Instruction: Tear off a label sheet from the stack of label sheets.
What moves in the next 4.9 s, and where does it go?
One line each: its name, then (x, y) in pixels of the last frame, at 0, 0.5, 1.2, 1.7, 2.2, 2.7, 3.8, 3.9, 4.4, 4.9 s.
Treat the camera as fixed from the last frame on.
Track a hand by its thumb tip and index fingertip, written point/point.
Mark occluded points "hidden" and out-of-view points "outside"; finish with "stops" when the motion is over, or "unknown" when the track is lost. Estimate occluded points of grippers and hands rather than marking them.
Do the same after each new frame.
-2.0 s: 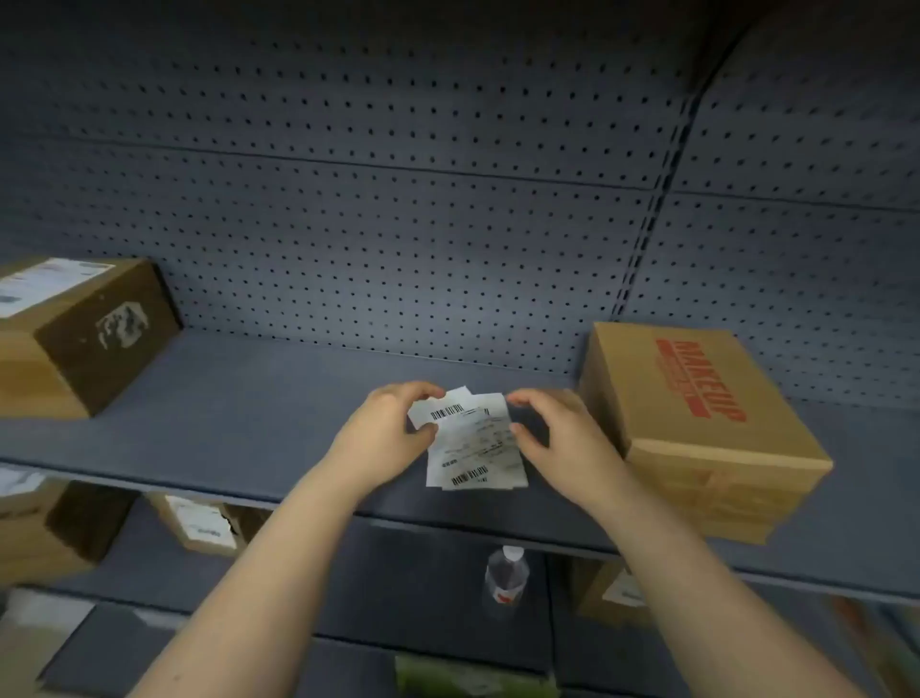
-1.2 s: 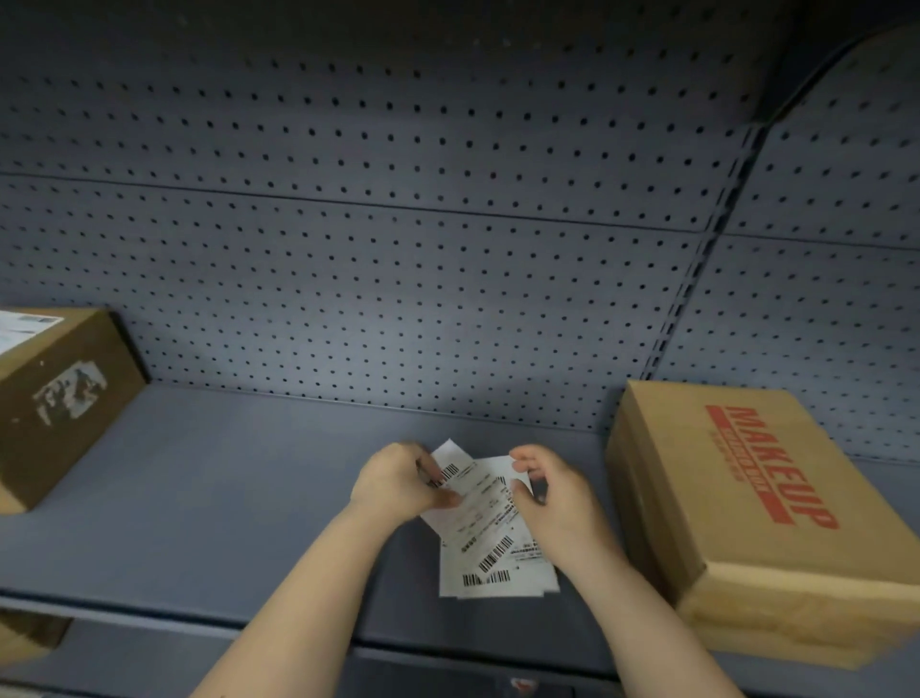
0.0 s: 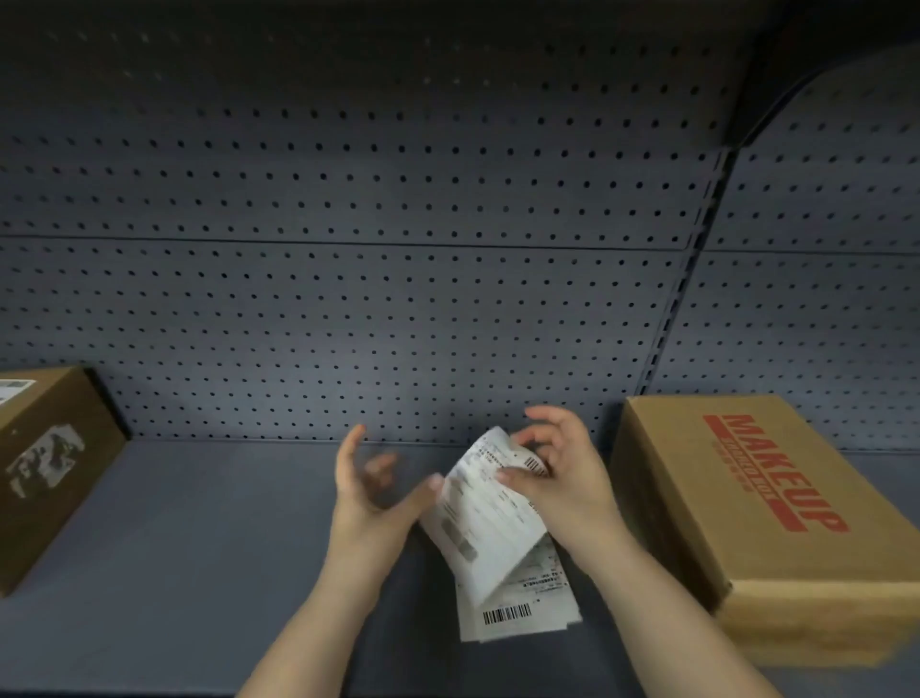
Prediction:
white shipping label with barcodes: (484, 512) (543, 529) (519, 467) (547, 496) (526, 486) (520, 484) (596, 401) (620, 406) (594, 448) (617, 397)
translucent label backing paper: hidden hidden hidden hidden hidden hidden (475, 457) (470, 474) (461, 529) (469, 536)
left hand: (437, 478)/(380, 428) (490, 437)/(496, 444) (490, 421)/(500, 424) (511, 429)/(528, 436) (512, 414)/(533, 425) (523, 420)/(537, 427) (421, 472)/(408, 489) (414, 470)/(401, 478) (488, 430)/(496, 421) (595, 394)/(600, 372)
right hand: (493, 477)/(521, 416) (515, 497)/(494, 400) (519, 427)/(516, 412) (528, 433)/(520, 426) (531, 421)/(525, 415) (544, 427)/(536, 427) (692, 370)/(679, 375) (719, 357)/(699, 359) (633, 383)/(614, 385) (698, 342)/(694, 319)

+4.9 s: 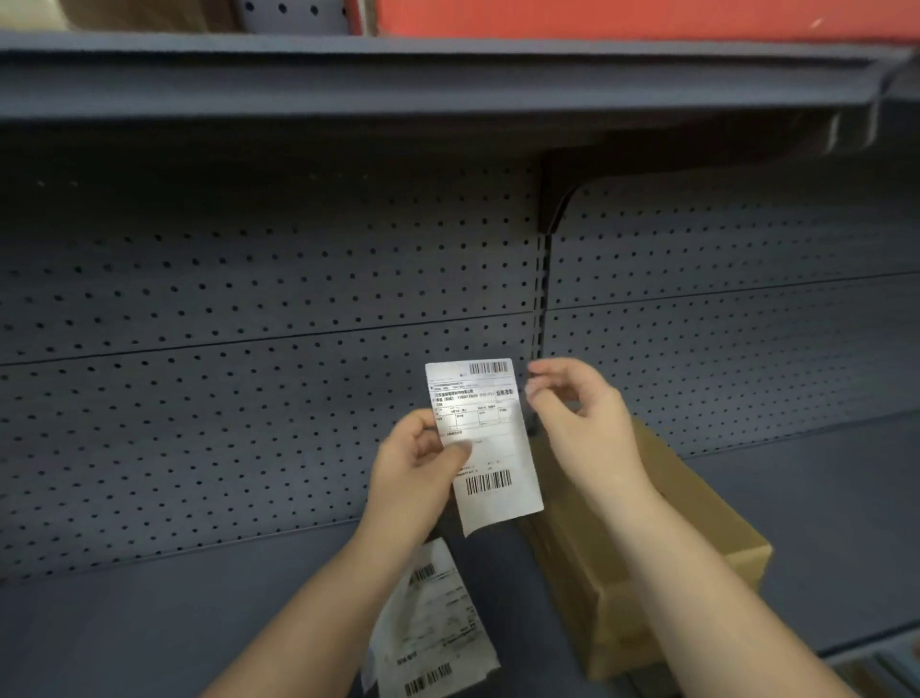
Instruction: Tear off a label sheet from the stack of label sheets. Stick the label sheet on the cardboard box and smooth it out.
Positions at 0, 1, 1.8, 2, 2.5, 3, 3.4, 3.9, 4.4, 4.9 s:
white shipping label with barcodes: (483, 445) (619, 456) (611, 484) (613, 485) (615, 485) (616, 486) (627, 497) (619, 483) stops
left hand: (464, 446)/(466, 426) (600, 443)/(528, 404) (588, 467)/(533, 414) (588, 468)/(540, 414) (590, 467)/(548, 412) (590, 466)/(547, 411) (620, 489)/(636, 482) (574, 500)/(588, 491) (599, 474)/(610, 466) (568, 461)/(578, 452)
right hand: (532, 389)/(526, 371) (657, 430)/(669, 454) (642, 462)/(661, 476) (642, 463)/(659, 476) (641, 463)/(657, 477) (640, 469)/(658, 480) (631, 483)/(619, 479) (666, 486)/(657, 476) (619, 474)/(600, 466) (637, 451)/(624, 447)

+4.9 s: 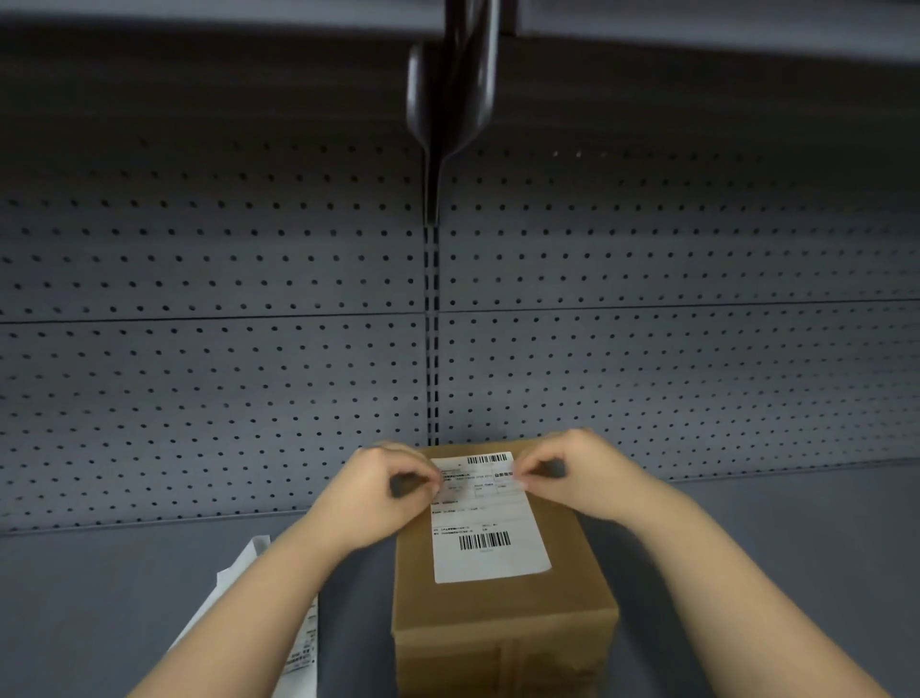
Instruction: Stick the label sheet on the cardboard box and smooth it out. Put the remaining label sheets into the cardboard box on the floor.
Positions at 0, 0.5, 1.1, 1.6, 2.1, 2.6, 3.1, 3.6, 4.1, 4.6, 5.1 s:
translucent label backing paper: (227, 580) (227, 580) (227, 580) (227, 580) (227, 580) (227, 580) (227, 580) (181, 633) (182, 580) (550, 446) outside
left hand: (435, 484)/(450, 475) (426, 475)/(442, 459) (478, 554)/(509, 522) (403, 552)/(445, 539) (463, 610)/(491, 584) (395, 589)/(416, 560) (230, 533)/(246, 472) (146, 611)/(167, 541) (156, 554)/(178, 495) (518, 410)/(537, 366) outside
right hand: (517, 481)/(505, 475) (523, 476)/(511, 457) (501, 551)/(482, 528) (550, 559)/(536, 538) (513, 606)/(495, 584) (552, 574)/(541, 554) (325, 509)/(309, 458) (230, 568)/(183, 543) (235, 543)/(221, 546) (598, 456)/(581, 415) outside

